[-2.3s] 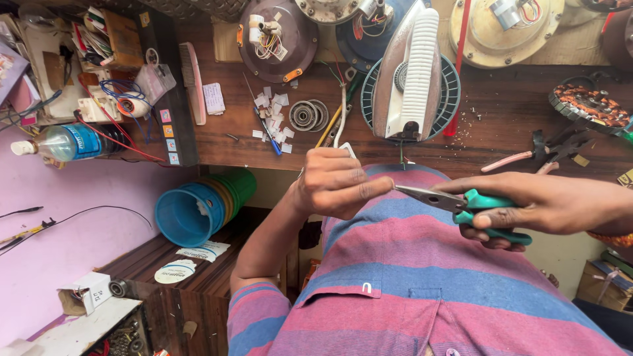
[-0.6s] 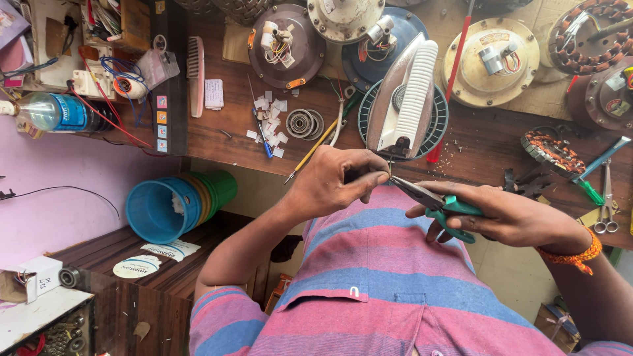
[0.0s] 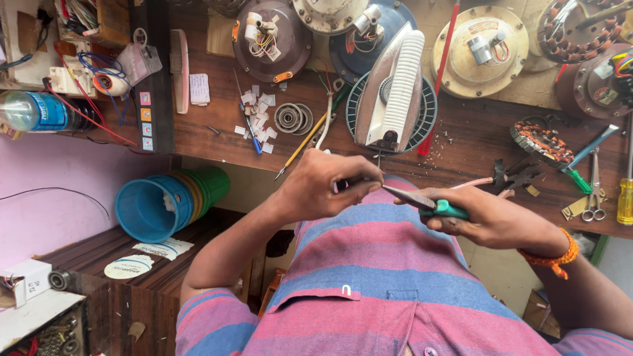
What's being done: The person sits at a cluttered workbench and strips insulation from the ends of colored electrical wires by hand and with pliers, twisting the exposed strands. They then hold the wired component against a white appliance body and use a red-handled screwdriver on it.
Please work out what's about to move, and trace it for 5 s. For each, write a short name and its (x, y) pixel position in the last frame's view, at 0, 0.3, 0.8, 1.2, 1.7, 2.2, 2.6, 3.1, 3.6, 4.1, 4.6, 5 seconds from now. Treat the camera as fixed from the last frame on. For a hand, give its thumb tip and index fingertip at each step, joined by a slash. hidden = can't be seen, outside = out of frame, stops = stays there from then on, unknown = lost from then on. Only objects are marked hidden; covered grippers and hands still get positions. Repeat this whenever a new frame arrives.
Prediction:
green-handled long-nose pliers: (431, 206) (428, 192) (429, 182) (430, 185) (502, 174) (462, 162) (466, 158) stops
white power cord with colored wire ends: (329, 109) (329, 109) (329, 109) (329, 109) (329, 109) (329, 109) (323, 110) (320, 137) (319, 136) (310, 153) (294, 155) (312, 159)
small metal wire terminal: (382, 184) (379, 168) (356, 157) (340, 149) (321, 140) hidden hidden hidden hidden hidden hidden hidden
left hand: (374, 186)/(374, 178) (372, 171)/(370, 166) (369, 145)/(366, 149) (366, 141)/(366, 148) (313, 142)/(317, 142) (336, 125)/(330, 118) (339, 82)/(341, 81) (336, 141)/(335, 133) (342, 155)/(340, 148) (323, 142)/(327, 136) (289, 148)/(299, 146) (298, 130)/(303, 125)
right hand: (427, 226)/(405, 196) (423, 214)/(396, 179) (440, 211)/(405, 174) (439, 211)/(409, 168) (492, 183)/(490, 156) (441, 160)/(472, 132) (470, 144)/(492, 121) (343, 139)/(338, 126) (332, 137)/(343, 130) (323, 144)/(328, 140) (328, 132)/(331, 130) (328, 127)/(329, 118)

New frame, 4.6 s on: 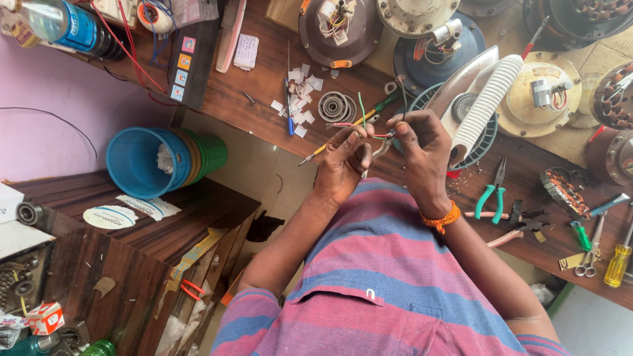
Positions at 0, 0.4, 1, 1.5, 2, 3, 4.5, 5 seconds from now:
white power cord with colored wire ends: (379, 141) (396, 150) (390, 145) (386, 124) (370, 131) (369, 133) (375, 138) (386, 122)
left hand: (353, 132)/(364, 133) (358, 115)/(363, 112) (385, 87)/(377, 88) (344, 92)/(338, 93) (349, 125)/(344, 127) (371, 135)/(364, 132) (363, 127)/(358, 126) (360, 124)/(358, 120)
right hand: (400, 126)/(400, 125) (401, 121)/(402, 112) (398, 132)/(393, 118) (380, 122)/(381, 113) (373, 141)/(370, 131) (372, 135)/(380, 130) (379, 133)/(376, 131) (374, 133)/(385, 124)

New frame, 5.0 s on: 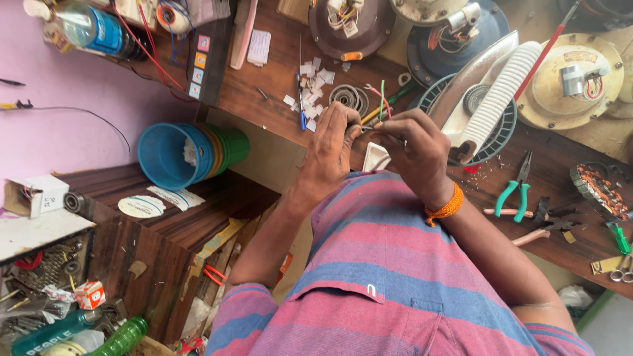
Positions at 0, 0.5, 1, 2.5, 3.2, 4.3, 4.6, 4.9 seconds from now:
white power cord with colored wire ends: (377, 127) (365, 139) (365, 123) (390, 127) (384, 128) (374, 122) (375, 120) (375, 116)
left hand: (359, 127)/(356, 123) (359, 129)/(357, 120) (363, 130)/(363, 123) (378, 132)/(391, 111) (385, 126)/(381, 108) (369, 124)/(370, 114) (372, 121)/(373, 108) (365, 120)/(367, 108)
right hand: (373, 135)/(383, 127) (376, 131)/(375, 141) (367, 135)/(370, 127) (399, 117)/(395, 116) (391, 131)/(399, 112) (377, 132)/(388, 97) (378, 125)/(392, 87) (376, 127)/(391, 87)

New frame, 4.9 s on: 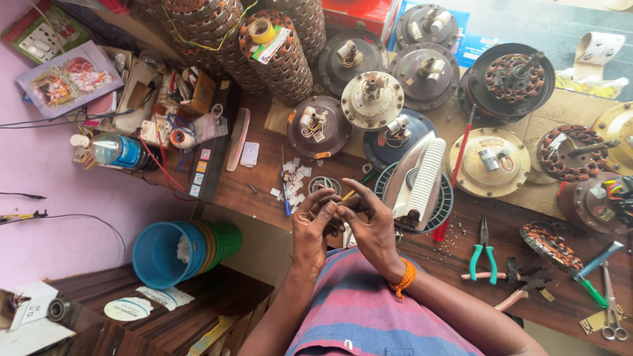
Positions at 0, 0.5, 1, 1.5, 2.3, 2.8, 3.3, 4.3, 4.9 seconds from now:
white power cord with colored wire ends: (338, 203) (328, 220) (331, 226) (374, 240) (393, 245) (396, 245) (385, 239) (359, 225) (358, 226)
small metal wire terminal: hidden hidden hidden hidden hidden hidden (346, 170) (333, 220) (337, 221)
left hand: (331, 206)/(332, 197) (319, 216)/(317, 216) (316, 218)/(325, 218) (312, 189)/(313, 182) (349, 162)/(350, 156) (353, 166)/(355, 155) (347, 160)/(346, 154) (326, 220)/(327, 212) (330, 223)/(332, 215)
right hand: (340, 211)/(346, 180) (336, 221)/(335, 206) (337, 238)/(333, 229) (387, 244)/(386, 242) (411, 250)/(409, 246) (416, 247)/(413, 244) (398, 237)/(397, 235) (350, 226)/(349, 217) (349, 227)/(348, 217)

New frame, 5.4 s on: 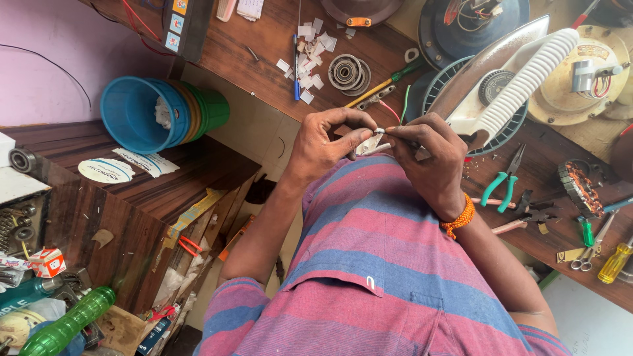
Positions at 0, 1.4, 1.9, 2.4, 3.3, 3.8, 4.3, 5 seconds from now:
green-handled long-nose pliers: (507, 178) (507, 178) (507, 178) (507, 178) (510, 181) (539, 204) (408, 162) (531, 185)
white power cord with colored wire ends: (396, 136) (398, 135) (398, 135) (404, 135) (396, 106) (396, 106) (349, 123) (352, 70)
small metal wire terminal: (380, 131) (392, 138) (393, 141) hidden hidden hidden hidden hidden
left hand: (367, 134)/(372, 124) (387, 138)/(387, 121) (387, 143)/(390, 133) (390, 146)/(389, 137) (327, 130)/(331, 129) (351, 136)/(356, 133) (322, 125)/(330, 122) (309, 115)/(314, 110)
right hand: (389, 137)/(394, 128) (396, 144)/(402, 135) (394, 146)/(402, 138) (398, 148)/(408, 139) (531, 178)/(537, 177) (510, 195)/(534, 180) (399, 182)/(400, 145) (512, 171)/(513, 142)

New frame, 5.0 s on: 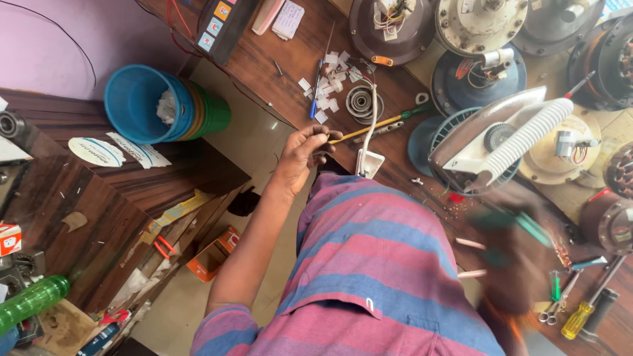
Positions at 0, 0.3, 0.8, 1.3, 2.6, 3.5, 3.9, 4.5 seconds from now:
green-handled long-nose pliers: (519, 227) (537, 247) (505, 210) stops
white power cord with colored wire ends: (375, 104) (375, 104) (384, 97) (404, 153) (410, 159) (411, 158) stops
left hand: (327, 133)/(332, 130) (370, 71)/(374, 71) (395, 74)/(398, 70) (411, 170)/(413, 161) (381, 158)/(386, 160) (378, 160)/(383, 161) (379, 163)/(385, 160) (380, 165)/(386, 162)
right hand: (507, 211)/(507, 187) (530, 232)/(545, 226) (507, 195)/(537, 197) (440, 160)/(440, 143) (403, 164)/(406, 159) (400, 163)/(403, 162) (402, 164)/(402, 160) (395, 172)/(400, 167)

